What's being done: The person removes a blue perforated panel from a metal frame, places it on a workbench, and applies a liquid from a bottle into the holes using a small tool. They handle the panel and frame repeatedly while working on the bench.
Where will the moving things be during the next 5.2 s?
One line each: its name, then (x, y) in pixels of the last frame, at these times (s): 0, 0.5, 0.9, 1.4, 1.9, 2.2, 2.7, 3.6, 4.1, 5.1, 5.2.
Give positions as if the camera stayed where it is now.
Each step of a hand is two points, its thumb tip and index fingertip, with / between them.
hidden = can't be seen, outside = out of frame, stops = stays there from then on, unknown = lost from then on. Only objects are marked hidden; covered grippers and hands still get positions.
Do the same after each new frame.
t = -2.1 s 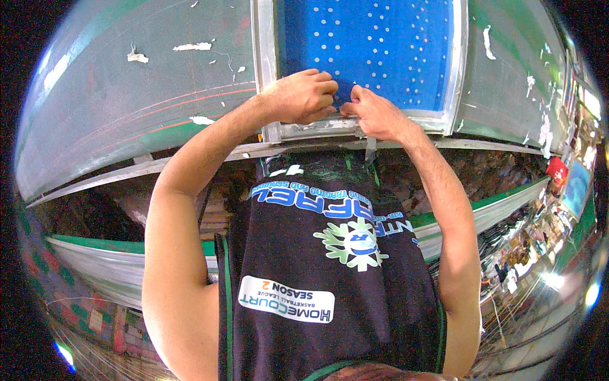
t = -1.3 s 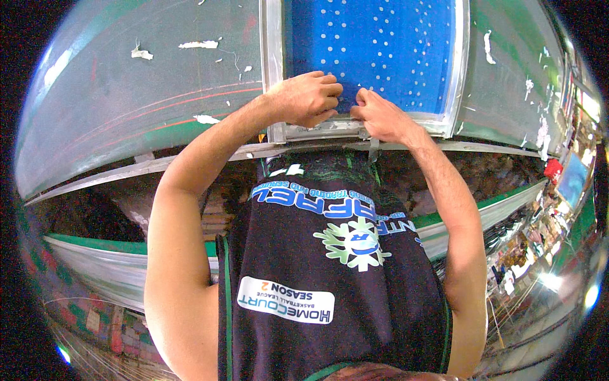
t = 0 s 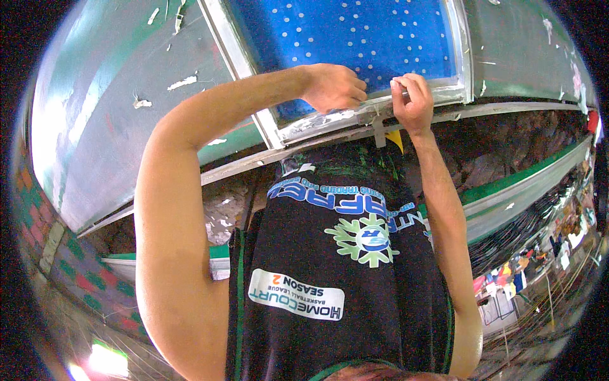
left hand: (338, 112)/(347, 104) (342, 112)/(351, 103) (343, 107)/(349, 102) (338, 108)/(349, 101) (328, 119)/(325, 109) (334, 143)/(348, 133) (334, 118)/(339, 113) (344, 112)/(352, 104) (350, 109)/(352, 102) (349, 113)/(357, 105) (348, 112)/(358, 105)
right hand: (393, 82)/(396, 82) (397, 84)/(399, 81) (394, 87)/(397, 85) (360, 104)/(362, 101) (372, 93)/(367, 89) (418, 87)/(416, 81) (416, 88)/(420, 90) (419, 83)/(422, 82) stops

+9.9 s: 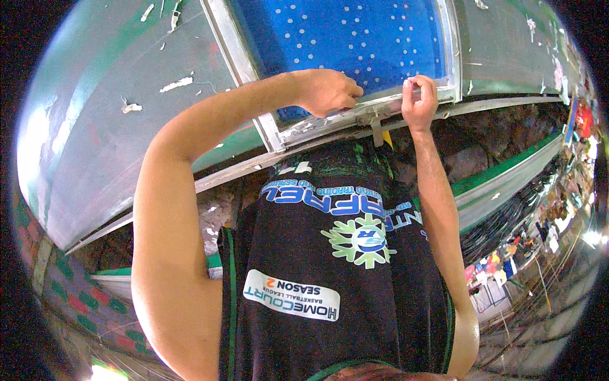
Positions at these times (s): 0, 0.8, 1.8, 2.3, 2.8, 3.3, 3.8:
metal frame with blue dotted screen: (340, 29) (340, 29) (340, 29) (340, 29) (340, 29) (340, 29) outside
left hand: (335, 111)/(343, 102) (336, 114)/(345, 104) (311, 103)/(315, 98) (304, 91)/(301, 87) (260, 93)/(256, 92) (263, 88)/(243, 79) (232, 84)/(203, 69)
right hand: (406, 81)/(410, 80) (404, 83)/(408, 82) (398, 76)/(403, 73) (333, 69)/(336, 64) (348, 64)/(354, 63) (444, 76)/(457, 70) (419, 54)/(434, 48)

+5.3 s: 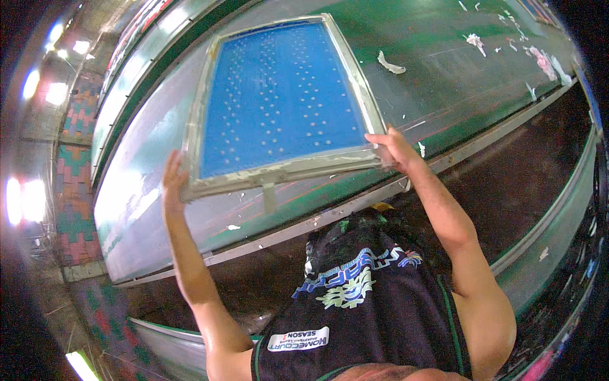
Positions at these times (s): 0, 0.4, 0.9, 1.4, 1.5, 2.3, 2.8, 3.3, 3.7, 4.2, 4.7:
metal frame with blue dotted screen: (276, 86) (258, 74) (214, 50) (245, 93) (257, 102) (312, 73) (327, 34) (324, 40) (327, 36) (336, 54) (330, 31)
left hand: (184, 170)/(176, 150) (268, 171)/(252, 156) (322, 124)/(314, 119) (280, 174)/(264, 160) (277, 183)/(262, 167) (330, 115)/(312, 97) (384, 12)/outside (367, 17)/outside outside (290, 31)/(285, 27) (330, 64)/(316, 64)
right hand: (367, 138)/(367, 130) (403, 60)/(402, 41) outside (438, 88)/(430, 67) (441, 120)/(432, 100) (433, 148)/(432, 120) (514, 71)/(493, 14) (528, 89)/(506, 18) (541, 107)/(522, 15) (551, 146)/(543, 48) unknown

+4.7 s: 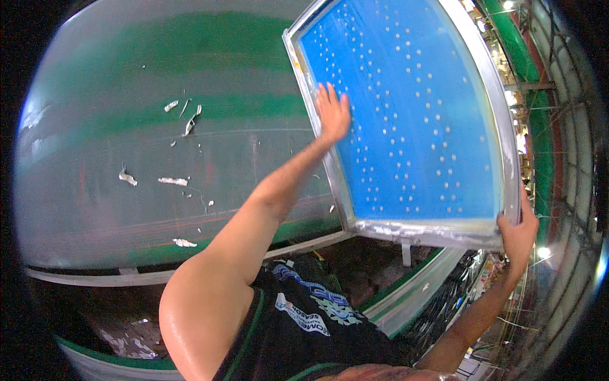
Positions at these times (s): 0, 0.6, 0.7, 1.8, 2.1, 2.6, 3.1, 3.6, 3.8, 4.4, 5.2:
metal frame with blue dotted screen: (400, 100) (406, 120) (406, 123) (408, 138) (410, 134) (406, 123) (399, 131) (387, 135) (381, 127) stops
left hand: (346, 100)/(327, 88) (368, 198)/(364, 180) (366, 204)/(363, 187) (347, 181)/(342, 178) (348, 179)/(341, 177) (347, 181)/(338, 177) (348, 180)/(337, 175) (349, 181)/(339, 179) (346, 179)/(336, 176) (342, 177)/(339, 175) (339, 174)/(335, 170)
right hand: (505, 219)/(519, 179) (503, 182)/(516, 144) (502, 182)/(515, 145) (501, 199)/(522, 160) (500, 204)/(516, 164) (500, 192)/(508, 162) (437, 203)/(454, 203) (418, 200)/(435, 205) (417, 197)/(435, 202) (417, 193)/(440, 197) (418, 196)/(433, 199)

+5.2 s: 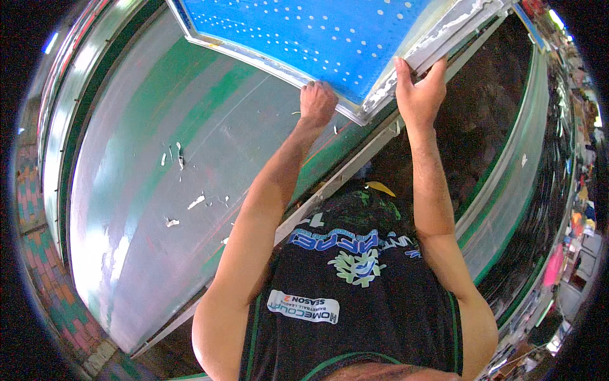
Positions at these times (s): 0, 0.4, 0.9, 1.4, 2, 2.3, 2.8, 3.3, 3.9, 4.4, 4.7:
metal frame with blue dotted screen: (304, 21) (303, 25) (310, 24) outside outside (309, 16) (310, 15) (305, 14) (296, 11) (311, 16) (312, 17)
left hand: (329, 93)/(324, 92) (308, 91)/(300, 92) (333, 96)/(328, 99) (329, 93)/(323, 95) (314, 93)/(310, 92) (317, 93)/(310, 95) (334, 94)/(330, 97) (334, 93)/(327, 94) (308, 88)/(298, 88) (317, 87)/(315, 83) (324, 89)/(321, 85)
right hand: (394, 58)/(423, 50) (396, 59)/(428, 50) (397, 61)/(431, 49) (389, 66)/(431, 47) (390, 65)/(427, 51) (400, 61)/(440, 47) (402, 62)/(438, 49) (395, 64)/(437, 49) (394, 63)/(433, 47) (403, 63)/(440, 51) (405, 66)/(442, 56)

